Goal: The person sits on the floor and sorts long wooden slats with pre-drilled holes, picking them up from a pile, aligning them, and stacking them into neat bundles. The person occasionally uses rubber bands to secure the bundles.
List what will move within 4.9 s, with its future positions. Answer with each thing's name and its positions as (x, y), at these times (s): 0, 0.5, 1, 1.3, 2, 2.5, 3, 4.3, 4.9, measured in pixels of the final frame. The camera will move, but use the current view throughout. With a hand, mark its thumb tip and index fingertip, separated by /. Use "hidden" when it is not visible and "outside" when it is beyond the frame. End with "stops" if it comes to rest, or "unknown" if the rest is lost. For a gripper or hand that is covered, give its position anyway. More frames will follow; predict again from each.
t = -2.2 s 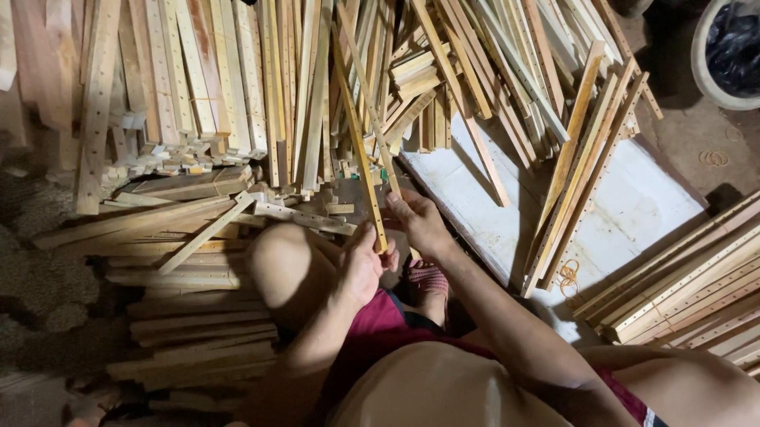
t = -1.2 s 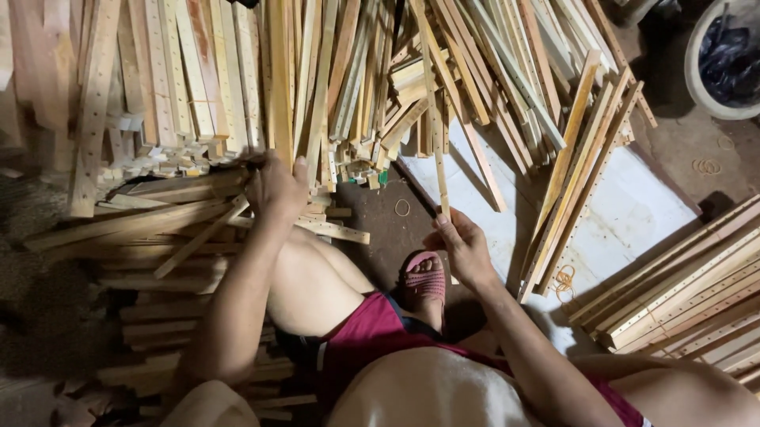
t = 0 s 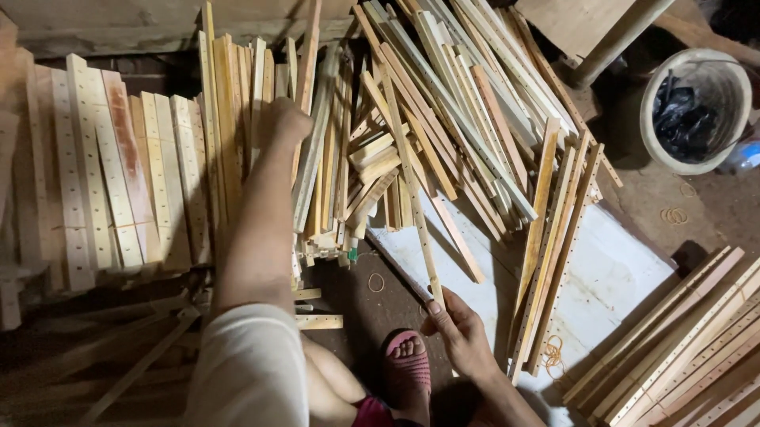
reddish wooden slat: (305, 83) (282, 116) (231, 168) (262, 159) stops
bundle of drilled wooden slats: (411, 190) (401, 190) (418, 187) (423, 199) (468, 225) (488, 235) (505, 233) (413, 158) (405, 165)
pale drilled wooden slat: (550, 249) (550, 249) (550, 249) (550, 249) (546, 240) (560, 253) (522, 248) hidden hidden
left hand: (294, 132)/(300, 130) (283, 101)/(285, 99) (237, 142)/(224, 134) (254, 169)/(235, 157) (480, 237)/(469, 255) (502, 248)/(491, 267) (522, 247)/(505, 246) (444, 188)/(431, 197) (417, 194)/(402, 193)
right hand: (432, 307)/(421, 303) (426, 316)/(418, 296) (429, 301)/(430, 289) (431, 298)/(430, 288) (518, 279)/(527, 278) (543, 291)/(540, 293) (493, 301)/(502, 278) (500, 181)/(498, 180) (438, 218)/(430, 235)

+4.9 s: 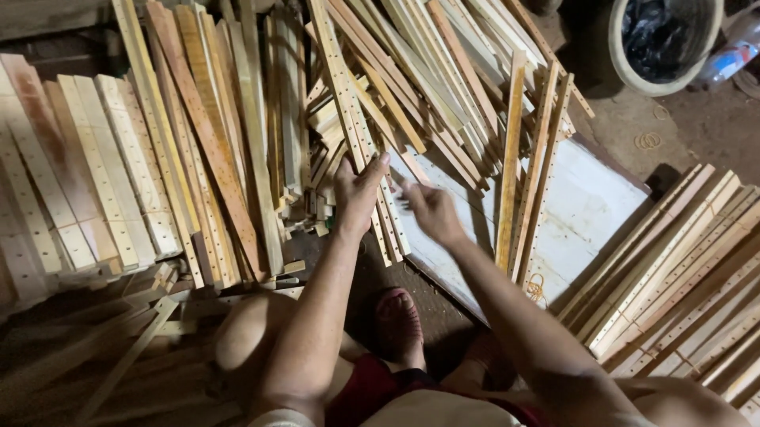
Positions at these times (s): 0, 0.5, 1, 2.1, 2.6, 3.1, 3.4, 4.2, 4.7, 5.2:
bundle of drilled wooden slats: (356, 130) (323, 135) (343, 140) (337, 145) (338, 143) (354, 128) (397, 140) (477, 189) (473, 214) (471, 203)
thin drilled wooden slat: hidden hidden hidden hidden (441, 90) (434, 81) (464, 159) hidden hidden hidden
left hand: (373, 161)/(359, 161) (352, 165)/(335, 168) (376, 184)/(352, 180) (382, 172)/(364, 171) (383, 178)/(364, 176) (389, 180)/(359, 169) (426, 169)/(414, 172) (514, 268)/(478, 251) (504, 266)/(479, 248) (484, 258)/(457, 246)
right hand: (397, 183)/(393, 200) (397, 176)/(399, 191) (400, 233)/(397, 226) (449, 180)/(457, 169) (425, 152)/(439, 153) (437, 175)/(449, 174) (435, 257)/(443, 248) (427, 342)/(484, 288) (456, 345)/(484, 296) (430, 340)/(470, 289)

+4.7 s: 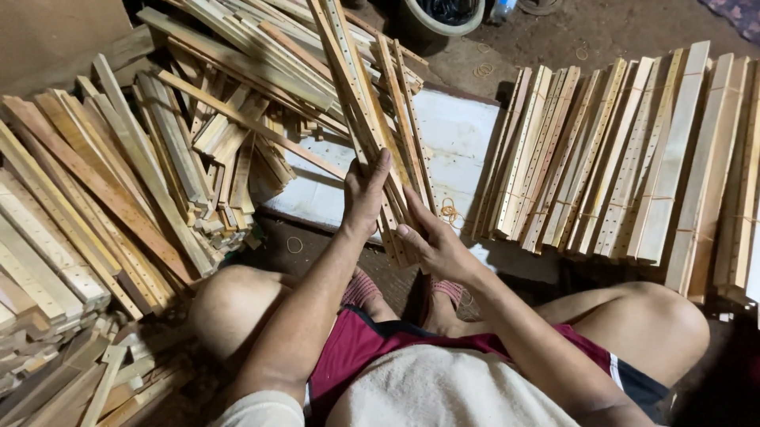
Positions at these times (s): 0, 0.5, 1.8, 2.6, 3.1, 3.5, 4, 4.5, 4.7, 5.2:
bundle of drilled wooden slats: (365, 125) (363, 123) (333, 154) (307, 199) (344, 237) (373, 249) (364, 250) (377, 281) (353, 232) (276, 144)
orange rubber band: hidden hidden hidden hidden (434, 210) (452, 178) (411, 219) (468, 172) (397, 137) (358, 217)
left hand: (400, 148)/(388, 158) (391, 159)/(376, 170) (336, 116)/(349, 139) (349, 119)/(296, 106) (381, 220)/(370, 214) (415, 246)/(410, 228) (402, 240)/(408, 228) (422, 268)/(414, 259) (395, 189)/(387, 171) (315, 58)/(166, 33)
right hand: (399, 230)/(402, 184) (380, 238)/(396, 192) (475, 205)/(432, 202) (429, 182)/(425, 191) (441, 201)/(445, 204) (449, 169)/(452, 178) (418, 186)/(398, 195) (485, 147)/(470, 156) (422, 169)/(421, 148) (416, 191)/(419, 179)

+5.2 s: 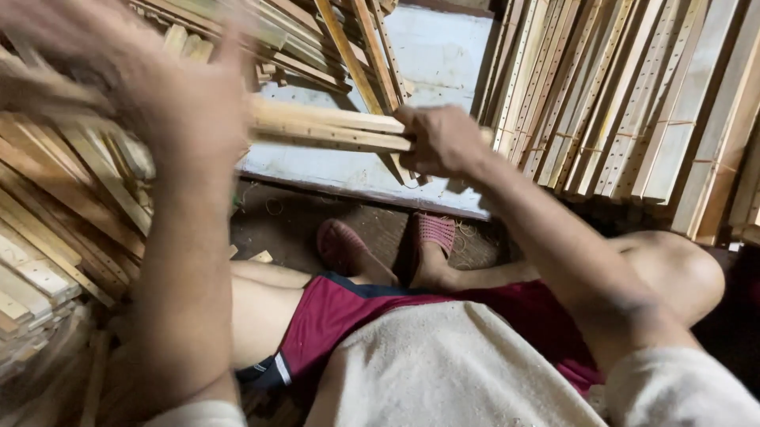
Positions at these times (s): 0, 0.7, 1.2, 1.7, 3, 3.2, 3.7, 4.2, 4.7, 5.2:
bundle of drilled wooden slats: (226, 116) (336, 221) (350, 206) (342, 229) (567, 67) (564, 74) (558, 66) (557, 75) stops
orange-brown drilled slat: (354, 71) (354, 71) (354, 71) (354, 71) (354, 71) (354, 71) (354, 71) (354, 71) (359, 72) (233, 70)
orange rubber band: (333, 205) (278, 361) (289, 365) (278, 396) hidden hidden hidden hidden hidden hidden
orange rubber band: hidden (440, 154) (434, 115) (402, 170) hidden hidden hidden hidden hidden hidden
left hand: outside (367, 181)/(368, 197) (396, 166)/(382, 184) (404, 180)/(391, 200) (519, 176)/(496, 168) (526, 179)/(506, 171) (511, 156)/(502, 165) (333, 65)/(345, 80) (259, 69)/(269, 77) (325, 87)/(310, 95)
right hand: (408, 151)/(410, 137) (443, 152)/(440, 150) (443, 111)/(444, 114) (395, 149)/(393, 161) (524, 109)/(544, 103) (529, 118)/(548, 115) (523, 95)/(548, 76) (390, 144)/(393, 138) (405, 139)/(420, 129) (356, 137)/(360, 138)

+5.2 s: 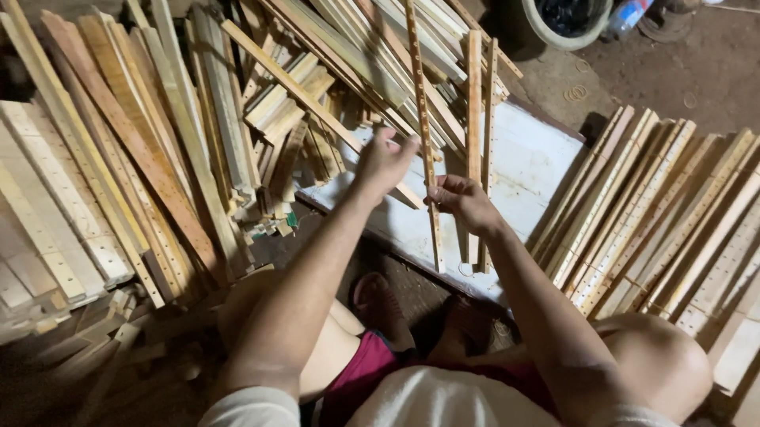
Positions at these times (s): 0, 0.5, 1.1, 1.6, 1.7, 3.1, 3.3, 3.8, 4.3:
orange-brown drilled slat: (424, 130) (358, 134) (341, 127) (319, 112) (319, 113) (286, 128) (302, 134) (353, 147) (360, 144)
bunch of drilled wooden slats: (321, 114) (321, 114) (321, 114) (321, 114) (321, 114) (318, 110) (343, 112) (381, 124) (354, 119)
left hand: (424, 138)/(399, 135) (371, 111)/(371, 133) (345, 102)/(349, 129) (324, 92)/(333, 119) (322, 92)/(332, 119) (298, 115)/(296, 127) (309, 119)/(313, 129) (380, 162)/(367, 167) (358, 107)/(369, 126)
right hand: (428, 187)/(428, 189) (465, 174)/(478, 178) (457, 155)/(458, 154) (381, 115)/(395, 86) (378, 112)/(389, 100) (372, 173)/(378, 168) (389, 166)/(387, 182) (416, 198)/(422, 192) (418, 153)/(418, 158)

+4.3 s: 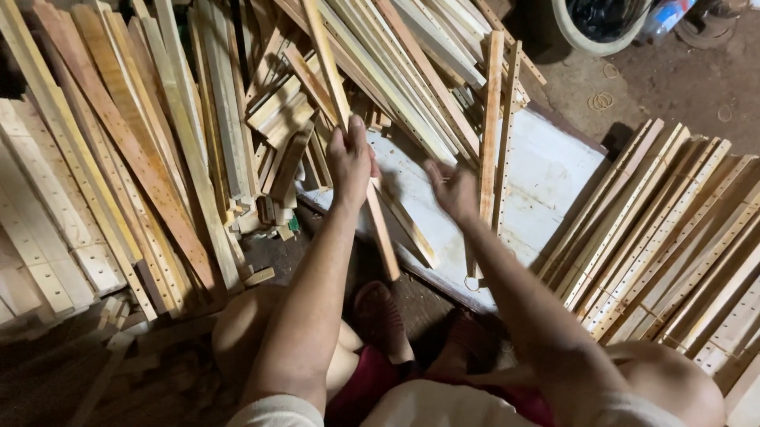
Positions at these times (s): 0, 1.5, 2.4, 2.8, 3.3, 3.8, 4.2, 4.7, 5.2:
bunch of drilled wooden slats: (350, 136) (305, 144) (301, 131) (307, 136) (333, 153) (339, 153) (352, 157) (356, 161) (406, 164)
pinkish drilled wooden slat: (374, 71) (345, 72) (361, 60) (361, 87) (338, 144) hidden hidden hidden hidden
brown drilled wooden slat: (502, 160) (502, 160) (502, 160) (502, 160) (502, 160) (502, 160) (502, 160) (512, 171) (452, 165)
left hand: (357, 120)/(368, 139) (302, 114)/(316, 135) (303, 110)/(317, 134) (307, 111)/(321, 135) (355, 121)/(343, 135) (344, 122)/(338, 132) (363, 124)/(358, 140) (368, 129)/(358, 146) (407, 140)/(398, 145)
right hand: (420, 166)/(420, 170) (402, 137)/(407, 138) (418, 134)/(430, 129) (393, 138)/(397, 154) (377, 222)/(376, 217) (477, 218)/(487, 222) (469, 222)/(475, 222) (502, 200)/(500, 203) (444, 208)/(457, 187)

